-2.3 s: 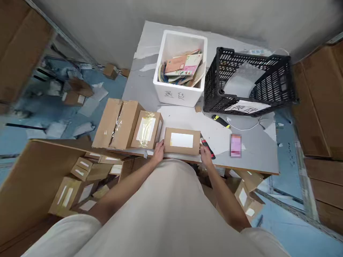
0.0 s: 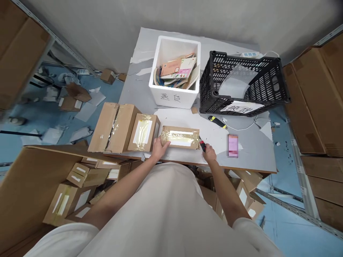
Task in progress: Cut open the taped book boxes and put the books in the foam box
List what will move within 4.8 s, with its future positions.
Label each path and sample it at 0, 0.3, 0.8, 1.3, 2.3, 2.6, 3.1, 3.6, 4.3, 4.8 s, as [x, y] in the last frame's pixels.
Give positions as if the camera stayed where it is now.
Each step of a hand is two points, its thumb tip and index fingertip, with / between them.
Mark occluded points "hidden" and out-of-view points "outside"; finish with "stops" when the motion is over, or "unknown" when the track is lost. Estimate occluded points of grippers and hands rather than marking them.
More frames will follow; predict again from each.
small taped cardboard box: [180, 138] [185, 137] [184, 136] [185, 135] [185, 134] [185, 137] [186, 137] [187, 137] [187, 137] [186, 131]
red and black utility knife: [204, 147] [210, 133] [181, 134] [174, 130] [183, 131] [193, 134] [223, 145] [217, 151] [214, 152] [223, 154]
left hand: [169, 142]/[163, 137] [173, 141]/[167, 134] [175, 151]/[175, 139] [175, 151]/[175, 139] [175, 151]/[174, 138] [175, 151]/[175, 139] [174, 150]/[176, 138] [182, 147]/[182, 125] [183, 144]/[183, 124] [185, 141]/[178, 122]
right hand: [204, 152]/[205, 146] [211, 142]/[211, 130] [192, 140]/[180, 134] [188, 137]/[174, 132] [191, 139]/[179, 132] [201, 139]/[189, 134] [235, 150]/[216, 143] [214, 154]/[215, 145] [214, 158]/[213, 149] [221, 161]/[222, 152]

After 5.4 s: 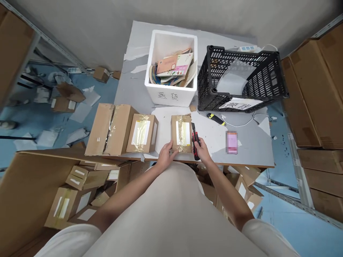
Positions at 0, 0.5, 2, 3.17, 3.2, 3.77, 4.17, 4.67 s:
small taped cardboard box: [182, 133] [182, 134] [184, 140] [183, 138] [183, 137] [184, 140] [185, 140] [185, 130]
red and black utility knife: [196, 142] [195, 155] [205, 146] [205, 145] [205, 144] [208, 146] [210, 145] [206, 128]
left hand: [177, 151]/[173, 140] [181, 126]/[177, 114] [184, 151]/[182, 130] [171, 149]/[165, 140] [170, 149]/[167, 141] [167, 150]/[165, 142] [168, 146]/[167, 144] [174, 135]/[172, 130]
right hand: [194, 141]/[194, 138] [197, 153]/[196, 153] [210, 160]/[207, 145] [207, 146]/[205, 145] [205, 144]/[204, 144] [207, 146]/[205, 145] [208, 147]/[207, 145] [206, 130]/[206, 129]

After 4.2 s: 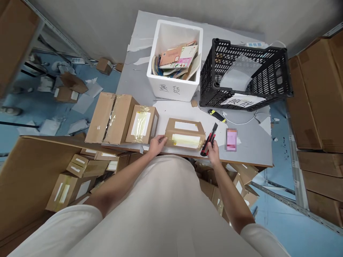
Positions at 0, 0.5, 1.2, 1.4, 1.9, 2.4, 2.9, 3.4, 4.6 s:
small taped cardboard box: [185, 134] [185, 124] [184, 124] [184, 124] stops
red and black utility knife: [210, 140] [206, 123] [182, 122] [181, 121] [196, 126] [188, 123] [180, 123] [184, 125] [211, 142]
left hand: [167, 138]/[167, 137] [174, 128]/[172, 123] [175, 133]/[179, 129] [175, 133]/[179, 129] [175, 134]/[179, 130] [176, 133]/[179, 131] [176, 133]/[179, 130] [176, 133]/[179, 131] [182, 137]/[183, 115]
right hand: [208, 142]/[206, 141] [206, 125]/[206, 125] [184, 125]/[173, 120] [185, 124]/[173, 119] [201, 128]/[189, 123] [193, 127]/[181, 121] [183, 126]/[172, 120] [189, 128]/[179, 123] [211, 142]/[212, 134]

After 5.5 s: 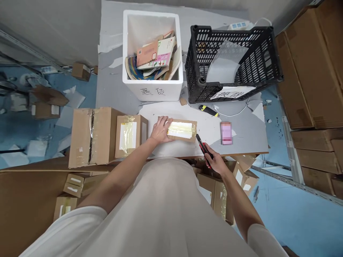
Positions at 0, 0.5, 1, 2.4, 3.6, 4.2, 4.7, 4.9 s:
small taped cardboard box: [177, 130] [177, 129] [175, 131] [173, 134] stops
red and black utility knife: [204, 151] [208, 154] [189, 134] [202, 142] [204, 153] [216, 145] [198, 133] [195, 131]
left hand: [176, 139]/[172, 119] [176, 140]/[172, 118] [165, 146]/[166, 137] [168, 141]/[164, 124] [173, 147]/[164, 125] [172, 146]/[164, 127] [168, 146]/[171, 140] [165, 149]/[171, 142]
right hand: [205, 154]/[205, 144] [208, 157]/[211, 146] [188, 134]/[188, 128] [202, 142]/[202, 135] [206, 157]/[202, 146] [215, 148]/[218, 138] [197, 140]/[202, 132] [191, 133]/[195, 122]

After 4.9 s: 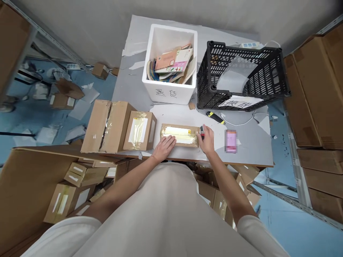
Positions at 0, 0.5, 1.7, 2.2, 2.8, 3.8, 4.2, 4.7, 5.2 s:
small taped cardboard box: [180, 136] [178, 135] [179, 135] [179, 135] [180, 134] [172, 137] [172, 136] [176, 144] [179, 160]
book with American flag cover: hidden hidden [179, 135] [179, 135] [179, 135] [172, 137] [177, 135] [182, 138] [177, 126]
white foam wrapping sheet: hidden hidden [181, 134] [181, 134] [181, 134] [174, 137] [181, 135] [191, 135] [201, 120]
left hand: [171, 148]/[177, 142] [172, 150]/[177, 142] [161, 138]/[166, 127] [169, 137]/[169, 127] [163, 133]/[167, 123] [167, 148]/[166, 125] [166, 146]/[163, 122] [163, 146]/[167, 122] [163, 124]/[169, 117]
right hand: [197, 135]/[203, 125] [183, 133]/[182, 127] [190, 145]/[185, 143] [191, 139]/[190, 130] [200, 142]/[200, 132] [179, 142]/[177, 133] [188, 129]/[185, 129] [202, 130]/[198, 128] [217, 111]/[209, 106]

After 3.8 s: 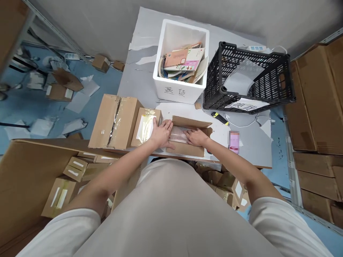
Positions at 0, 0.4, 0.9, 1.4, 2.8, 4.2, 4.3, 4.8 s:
small taped cardboard box: [188, 136] [188, 135] [192, 144] [214, 162] stops
book with American flag cover: [181, 136] [186, 134] [193, 137] [194, 125] [195, 126] [206, 121] [205, 119] [199, 114]
white foam wrapping sheet: [183, 136] [190, 134] [201, 135] [222, 121] [198, 113] [169, 114] stops
left hand: [176, 147]/[175, 124] [175, 145]/[173, 120] [171, 144]/[176, 121] [178, 122]/[181, 116] [169, 105]/[170, 110] [179, 134]/[177, 126] [173, 126]/[169, 121] [181, 67]/[172, 55]
right hand: [187, 141]/[184, 132] [196, 129]/[193, 128] [212, 130]/[207, 128] [237, 114]/[228, 108] [214, 121]/[229, 100] [240, 100]/[231, 98] [237, 105]/[231, 100] [211, 118]/[208, 105]

